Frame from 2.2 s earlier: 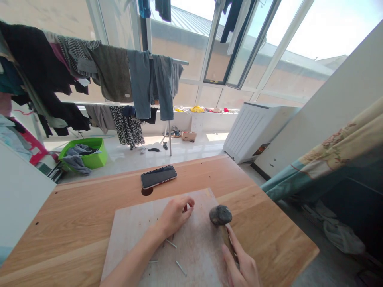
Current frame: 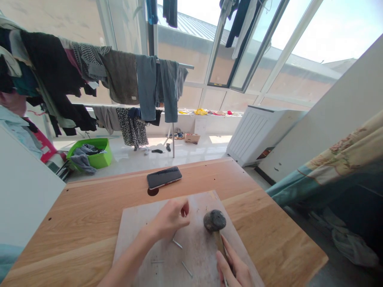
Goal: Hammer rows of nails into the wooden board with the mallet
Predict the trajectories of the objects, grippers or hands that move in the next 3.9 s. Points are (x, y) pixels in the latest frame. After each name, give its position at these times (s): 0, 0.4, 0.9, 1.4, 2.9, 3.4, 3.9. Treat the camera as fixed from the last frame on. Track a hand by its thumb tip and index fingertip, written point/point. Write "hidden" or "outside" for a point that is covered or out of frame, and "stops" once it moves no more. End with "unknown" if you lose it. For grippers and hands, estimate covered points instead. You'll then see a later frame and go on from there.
black rubber mallet: (220, 240) (220, 240) (220, 240) (220, 238) hidden hidden (200, 235)
left hand: (185, 219)/(188, 217) (188, 212)/(192, 211) (187, 212)/(191, 212) (187, 214)/(191, 212) (179, 211)/(185, 209) (177, 214)/(181, 216) (178, 216)/(185, 208)

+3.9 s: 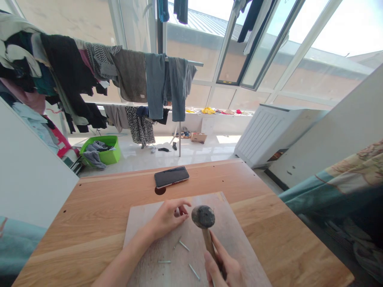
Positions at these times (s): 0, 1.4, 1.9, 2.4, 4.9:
steel nail: (184, 246) (184, 246) (184, 246) (184, 246) (171, 216)
left hand: (185, 217)/(192, 209) (168, 224)/(175, 226) (174, 217)/(181, 222) (174, 219)/(181, 214) (167, 222)/(173, 216)

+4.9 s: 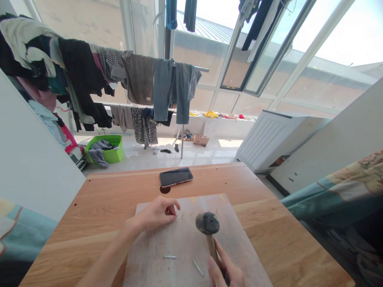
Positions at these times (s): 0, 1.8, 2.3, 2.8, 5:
steel nail: (198, 268) hidden (168, 214) (169, 215) (167, 218)
steel nail: (170, 257) (170, 257) (170, 257) (170, 257) (155, 216)
left hand: (172, 219)/(178, 214) (200, 272)/(198, 274) (165, 216)/(169, 217) (166, 218)/(170, 216) (148, 222)/(152, 225)

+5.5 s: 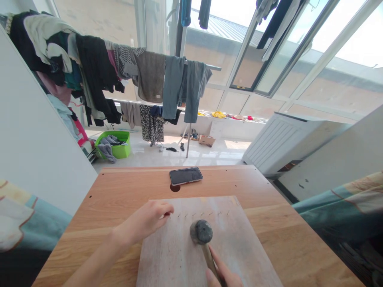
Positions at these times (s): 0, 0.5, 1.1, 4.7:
black rubber mallet: hidden (196, 243) (187, 233) (239, 265)
steel nail: (171, 214) (171, 214) (170, 213) (180, 221)
left hand: (166, 216)/(170, 221) (169, 219)/(172, 215) (168, 219)/(172, 217) (162, 266)/(163, 249)

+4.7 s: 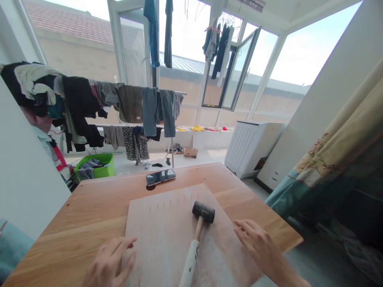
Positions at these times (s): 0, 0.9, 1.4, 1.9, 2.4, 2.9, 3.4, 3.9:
pale wooden board: (183, 238) (183, 238) (183, 238) (183, 238) (183, 243) (123, 262) (119, 265) (166, 249)
left hand: (133, 243)/(135, 233) (161, 204)/(163, 204) (170, 201)/(172, 200) (170, 214)/(170, 203) outside/(126, 269) outside outside outside/(105, 281)
right hand: (234, 228)/(228, 225) (185, 195)/(184, 189) unknown

